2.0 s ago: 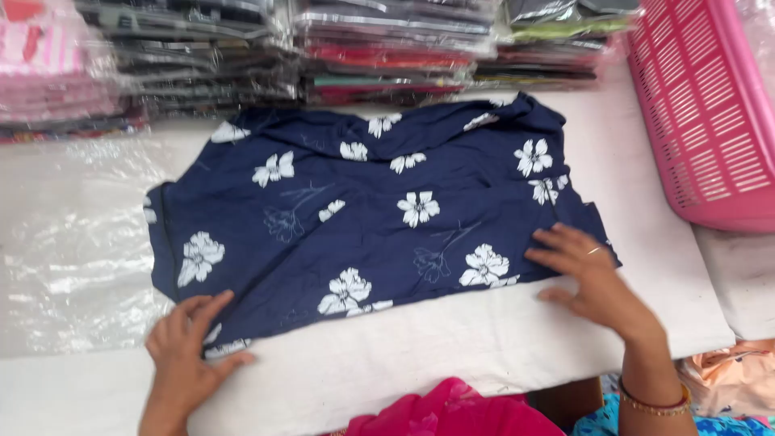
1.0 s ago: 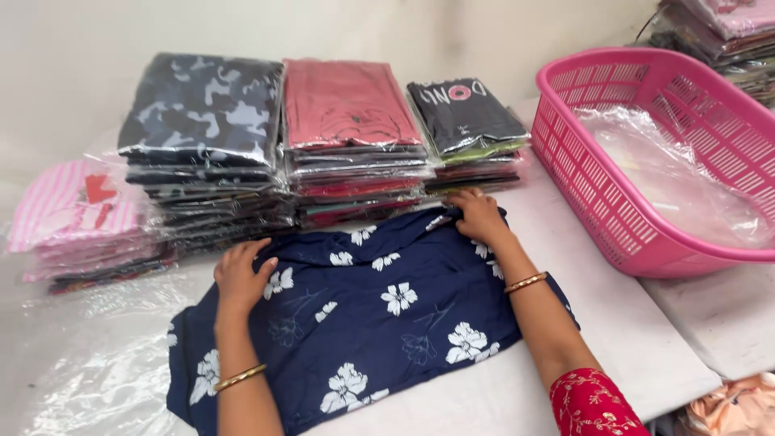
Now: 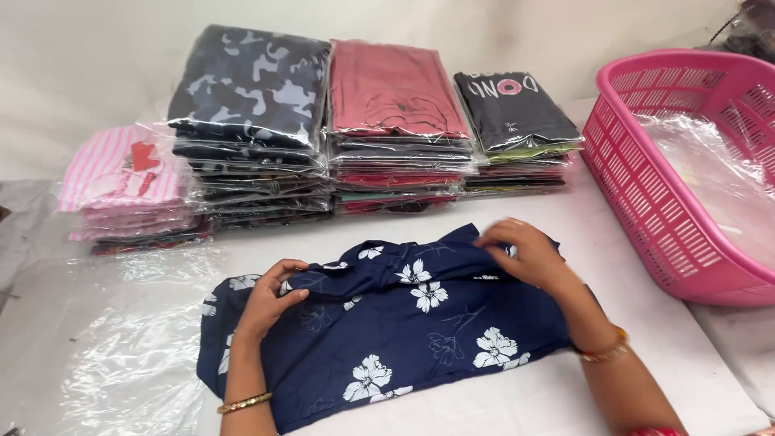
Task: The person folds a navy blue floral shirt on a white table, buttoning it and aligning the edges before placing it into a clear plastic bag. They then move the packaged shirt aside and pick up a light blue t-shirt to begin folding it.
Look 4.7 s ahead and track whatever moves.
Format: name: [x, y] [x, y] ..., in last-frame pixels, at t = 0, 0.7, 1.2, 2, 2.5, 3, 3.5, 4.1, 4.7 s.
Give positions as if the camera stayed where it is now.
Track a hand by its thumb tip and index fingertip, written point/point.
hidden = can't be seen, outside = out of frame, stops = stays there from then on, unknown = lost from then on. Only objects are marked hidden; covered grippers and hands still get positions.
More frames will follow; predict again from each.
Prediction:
navy blue floral shirt: [387, 327] [385, 314] [390, 325] [386, 327] [383, 326] [382, 330] [372, 326] [379, 321] [380, 305]
left hand: [308, 296]/[307, 270] [301, 279]/[295, 252] [278, 300]/[293, 283] [240, 297]/[240, 289] [235, 289]/[231, 288] [229, 288]/[224, 289] [218, 286]/[207, 290] [206, 288]/[214, 281] [353, 328]/[354, 287]
right hand: [494, 252]/[481, 248] [388, 189]/[389, 187] [432, 266]/[422, 259] [549, 246]/[545, 227] [557, 223]/[550, 215] [548, 246]/[535, 229] [508, 256]/[506, 238] [533, 242]/[527, 235] [549, 246]/[541, 244]

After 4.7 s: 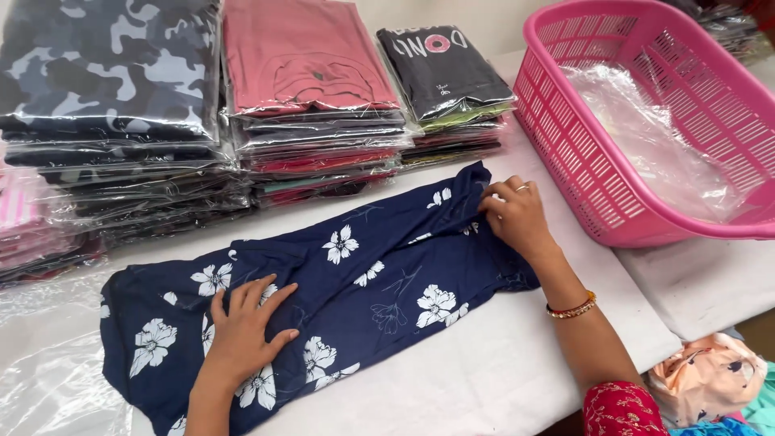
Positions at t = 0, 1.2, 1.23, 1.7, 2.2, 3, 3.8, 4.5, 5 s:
navy blue floral shirt: [325, 300] [356, 280] [356, 279] [348, 284] [338, 294] [340, 283] [335, 285] [331, 289] [322, 290]
left hand: [298, 332]/[293, 287] [216, 301]/[228, 278] [201, 301]/[215, 278] [177, 309]/[175, 302] [170, 321]/[180, 288] [182, 296]/[178, 273] [177, 281]/[177, 276] stops
right hand: [489, 213]/[481, 213] [280, 259]/[266, 242] [276, 265]/[263, 242] [299, 260]/[292, 249] [432, 214]/[432, 199] [474, 200]/[462, 182] [509, 152]/[509, 142] [503, 179]/[514, 165] [469, 190]/[480, 175]

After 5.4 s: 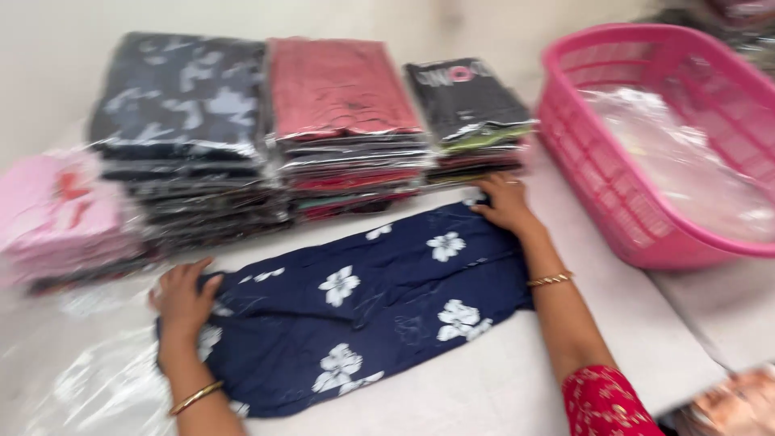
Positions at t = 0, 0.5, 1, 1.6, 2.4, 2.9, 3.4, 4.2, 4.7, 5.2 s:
navy blue floral shirt: [357, 309] [384, 289] [375, 291] [379, 290] [375, 289] [374, 286] [355, 296] [352, 299] [347, 309] [340, 308]
left hand: [221, 279]/[208, 261] [193, 275]/[173, 275] [244, 277]/[239, 260] [239, 268]/[230, 265] [214, 393]/[217, 378] [237, 400]/[221, 379] [319, 319]/[297, 308] [341, 409]/[334, 402] outside/[337, 421] outside/[338, 425]
right hand: [471, 208]/[470, 183] [492, 197]/[500, 191] [460, 203]/[463, 178] [408, 307]/[388, 260] [393, 322]/[367, 287] [362, 349]/[339, 335] [414, 345]/[398, 332] [488, 320]/[472, 296] [563, 308]/[542, 304] [509, 276]/[495, 274]

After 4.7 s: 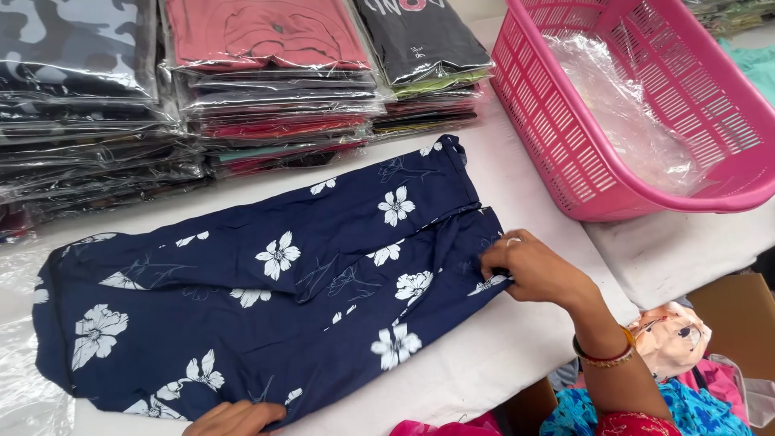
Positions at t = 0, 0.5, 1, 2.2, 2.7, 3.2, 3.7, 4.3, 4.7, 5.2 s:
navy blue floral shirt: [285, 288] [277, 288] [277, 282] [302, 245] [295, 262] [312, 249] [310, 250] [307, 250] [297, 256] [282, 267]
left hand: [281, 422]/[277, 406] [278, 432]/[279, 410] [216, 368]/[215, 345] [143, 372]/[117, 370] [148, 363]/[126, 338] [129, 368]/[106, 339] [93, 368]/[90, 359] [114, 390]/[83, 398] [111, 392]/[81, 395] [116, 381]/[88, 388]
right hand: [508, 279]/[489, 276] [458, 247]/[444, 246] [509, 227]/[498, 204] [494, 232]/[486, 207] [385, 238]/[368, 212] [281, 269]/[256, 232] [239, 238]/[213, 219] [248, 222]/[242, 199] [308, 184]/[310, 176] [414, 167]/[422, 160]

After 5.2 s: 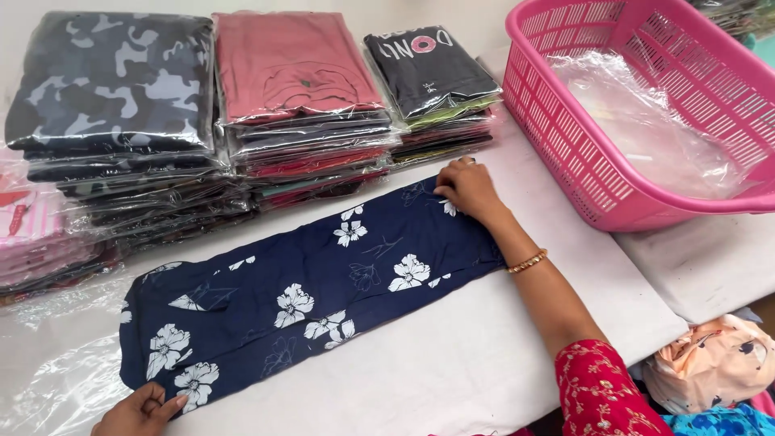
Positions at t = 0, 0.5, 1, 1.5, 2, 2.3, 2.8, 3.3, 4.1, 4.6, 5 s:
navy blue floral shirt: [321, 293] [314, 290] [317, 290] [320, 289] [317, 289] [323, 293] [329, 286] [328, 283] [333, 278] stops
left hand: [184, 402]/[163, 408] [173, 359]/[101, 351] [149, 370]/[85, 352] [425, 268]/[433, 253] [446, 231]/[445, 212] [458, 216]/[452, 196] [464, 213]/[457, 194] [502, 230]/[501, 200] [470, 212]/[474, 198] [475, 216]/[479, 204] [481, 216]/[484, 207]
right hand: [435, 193]/[442, 186] [454, 224]/[465, 164] [481, 192]/[484, 159] [444, 198]/[443, 175] [476, 209]/[462, 188] [472, 191]/[463, 182] [485, 202]/[474, 158] [514, 213]/[515, 209] [511, 220]/[504, 207] [496, 214]/[490, 179] [494, 201]/[483, 184]

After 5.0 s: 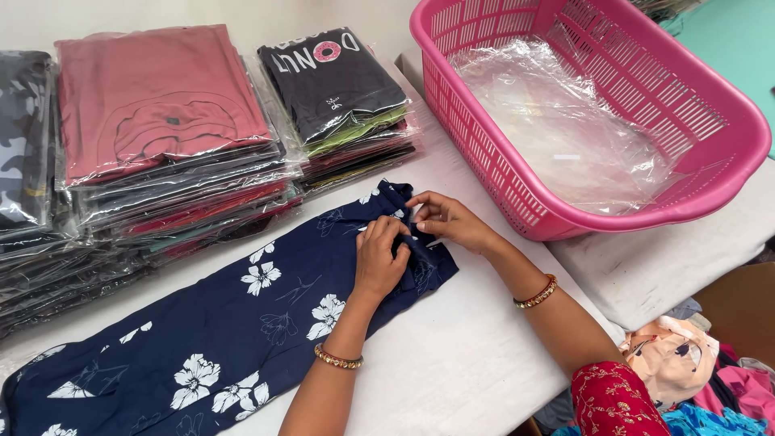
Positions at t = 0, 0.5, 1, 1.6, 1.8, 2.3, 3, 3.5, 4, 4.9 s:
navy blue floral shirt: [236, 333] [237, 334] [239, 334] [237, 334] [239, 336] [237, 340] [199, 363] [204, 361] [211, 351] [214, 353]
left hand: [403, 247]/[406, 237] [405, 238]/[397, 240] [406, 236]/[396, 237] [401, 230]/[400, 203] [410, 247]/[395, 205] [393, 231]/[388, 212] [355, 259]/[332, 231] [372, 234]/[381, 222] [382, 250]/[370, 239] [361, 251]/[367, 245]
right hand: [419, 227]/[408, 208] [442, 258]/[435, 240] [427, 246]/[434, 234] [433, 217]/[431, 193] [418, 224]/[421, 190] [410, 240]/[416, 197] [365, 294]/[347, 254] [356, 316]/[351, 290] [406, 234]/[394, 218] [378, 256]/[373, 220]

